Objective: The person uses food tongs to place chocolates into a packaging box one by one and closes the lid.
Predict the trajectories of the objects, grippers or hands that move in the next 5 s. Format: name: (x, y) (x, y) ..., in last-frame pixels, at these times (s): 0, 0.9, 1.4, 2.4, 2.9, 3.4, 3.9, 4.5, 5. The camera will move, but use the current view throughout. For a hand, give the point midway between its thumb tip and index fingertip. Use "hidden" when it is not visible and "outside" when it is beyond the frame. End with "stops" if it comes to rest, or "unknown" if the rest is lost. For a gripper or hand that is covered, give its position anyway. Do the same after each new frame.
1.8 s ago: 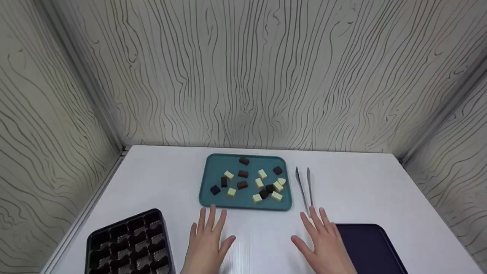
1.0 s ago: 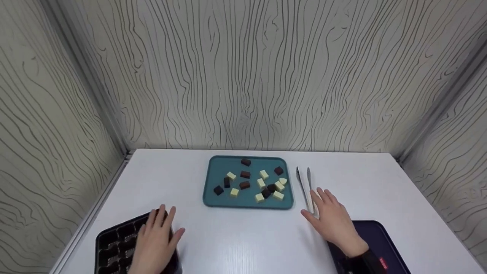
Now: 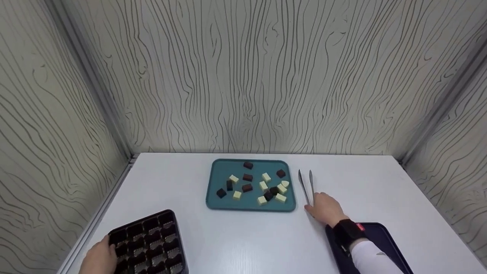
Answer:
black compartment chocolate box: (148, 250) (215, 246) (246, 242) (256, 242) stops
metal food tongs: (308, 191) (307, 193) (301, 202) (297, 202) (296, 201) (294, 199) (292, 197) (291, 195) (283, 189)
white chocolate piece: (281, 198) (281, 198) (281, 198) (281, 198) (281, 198) (281, 198) (279, 198) (278, 197) (267, 191)
left hand: (115, 247) (190, 240) (220, 234) (233, 234) (233, 234) (234, 233) (235, 233) (234, 234) (234, 239)
right hand: (316, 213) (315, 206) (310, 214) (308, 216) (305, 214) (304, 210) (305, 207) (303, 205) (298, 200)

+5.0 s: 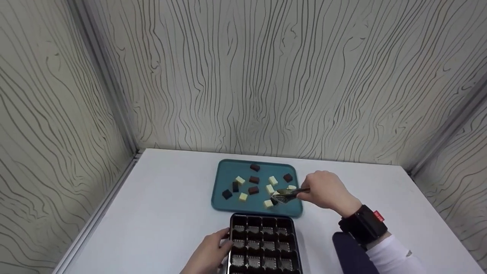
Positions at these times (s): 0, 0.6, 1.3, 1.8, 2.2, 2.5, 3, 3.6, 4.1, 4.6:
metal food tongs: (294, 193) (256, 211) (247, 213) (242, 216) (250, 209) (273, 197) (288, 199) (283, 201) stops
white chocolate piece: (275, 195) (242, 217) hidden hidden (239, 228) stops
right hand: (308, 206) (274, 213) (262, 213) (255, 217) (266, 212) (287, 207) (301, 213) (295, 213) stops

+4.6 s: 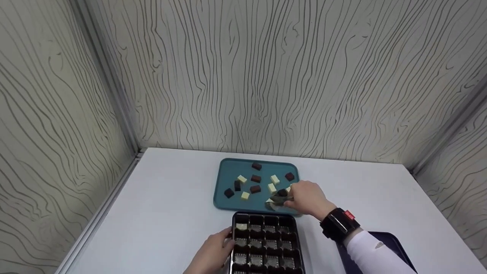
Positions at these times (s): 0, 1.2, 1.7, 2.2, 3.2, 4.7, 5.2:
metal food tongs: (285, 199) (274, 213) (271, 214) (266, 214) (261, 215) (308, 191) (305, 191)
white chocolate piece: (269, 202) (258, 217) (257, 219) (254, 222) (253, 225) stops
right hand: (297, 210) (292, 219) (287, 219) (281, 218) (277, 217) (319, 202) (316, 204)

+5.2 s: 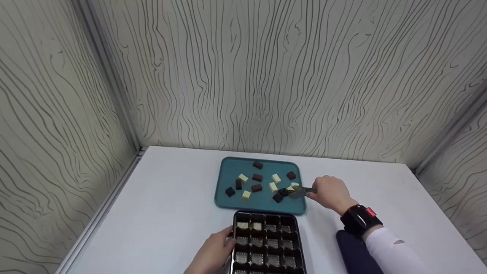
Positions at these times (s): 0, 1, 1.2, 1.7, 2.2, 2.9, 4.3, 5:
metal food tongs: (307, 190) (307, 198) (307, 194) (300, 204) (291, 212) (284, 214) (276, 214) (298, 187)
white chocolate piece: (290, 189) (291, 199) (290, 195) (279, 206) (273, 217) (271, 222) hidden (272, 227)
right hand: (318, 203) (319, 207) (321, 206) (316, 215) (310, 221) (300, 217) (290, 216) (311, 198)

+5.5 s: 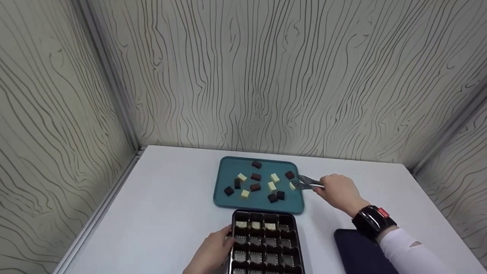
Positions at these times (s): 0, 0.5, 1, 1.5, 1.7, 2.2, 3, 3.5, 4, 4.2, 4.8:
metal food tongs: (312, 183) (306, 183) (306, 191) (309, 196) (308, 196) (307, 195) (306, 208) (304, 215) (299, 216) stops
white chocolate piece: (292, 186) (292, 186) (289, 190) (292, 197) (292, 196) (291, 196) (285, 210) (285, 219) (284, 221) (284, 222) (285, 226)
right hand: (325, 198) (319, 197) (317, 203) (322, 207) (321, 207) (321, 206) (322, 218) (322, 224) (318, 222) (315, 221) (314, 217)

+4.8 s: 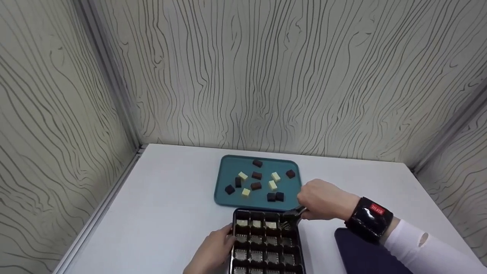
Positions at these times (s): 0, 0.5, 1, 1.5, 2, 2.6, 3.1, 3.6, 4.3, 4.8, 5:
metal food tongs: (298, 214) (310, 197) (306, 195) (297, 192) (296, 195) (294, 196) (295, 195) (277, 212) (259, 222) (253, 223) (248, 224)
dark chocolate piece: (280, 196) (280, 196) (280, 196) (280, 196) (279, 197) (279, 197) (278, 195) (256, 213) (242, 227) (240, 232) (240, 234)
right hand: (315, 216) (326, 207) (319, 207) (310, 204) (311, 207) (307, 206) (312, 206) (299, 221) (280, 231) (272, 229) (265, 228)

